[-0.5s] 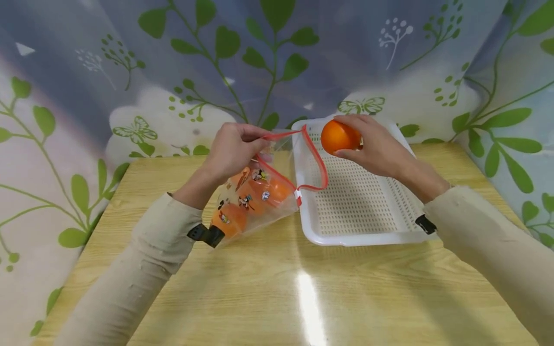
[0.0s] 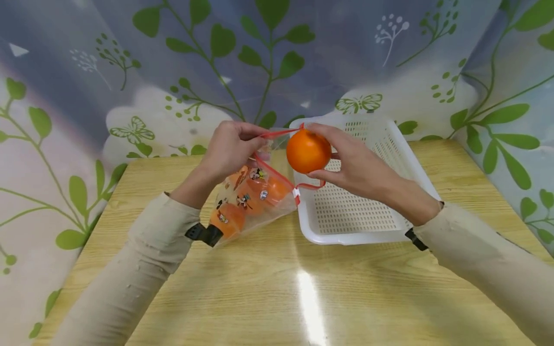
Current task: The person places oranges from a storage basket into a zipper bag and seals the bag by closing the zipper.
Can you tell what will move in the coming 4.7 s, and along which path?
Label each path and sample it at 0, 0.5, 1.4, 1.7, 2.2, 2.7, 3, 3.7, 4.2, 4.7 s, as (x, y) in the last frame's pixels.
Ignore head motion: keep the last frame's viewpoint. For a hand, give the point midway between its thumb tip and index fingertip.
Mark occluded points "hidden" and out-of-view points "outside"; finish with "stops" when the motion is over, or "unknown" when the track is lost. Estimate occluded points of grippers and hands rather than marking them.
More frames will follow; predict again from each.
clear cartoon-print zipper bag with red seal: (259, 187) (255, 187) (256, 186) (259, 185) (260, 185) (260, 183) (261, 181) (266, 175) (264, 173) (267, 178)
orange: (308, 151) (296, 154) (291, 158) (302, 164) (302, 162) (302, 162) (298, 149) (276, 127) (254, 128) hidden
left hand: (270, 140) (265, 138) (270, 134) (274, 134) (272, 133) (266, 130) (256, 125) (236, 119) (243, 113) (302, 135)
right hand: (307, 156) (293, 159) (295, 155) (307, 158) (301, 195) (294, 193) (294, 178) (302, 149) (297, 140) (298, 142)

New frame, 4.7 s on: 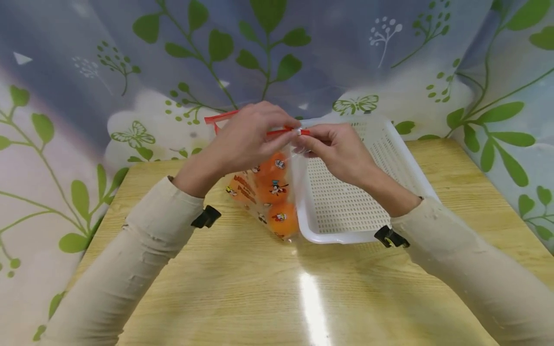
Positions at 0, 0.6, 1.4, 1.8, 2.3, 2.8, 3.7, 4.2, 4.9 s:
clear cartoon-print zipper bag with red seal: (265, 179) (265, 178) (264, 180) (262, 178) (254, 176) (251, 177) (229, 207) (235, 201) (238, 198)
left hand: (298, 137) (299, 139) (282, 141) (269, 139) (228, 140) (185, 148) (151, 165) (172, 154) (190, 150)
right hand: (295, 143) (297, 145) (294, 149) (294, 148) (295, 143) (303, 140) (288, 157) (284, 145) (271, 146)

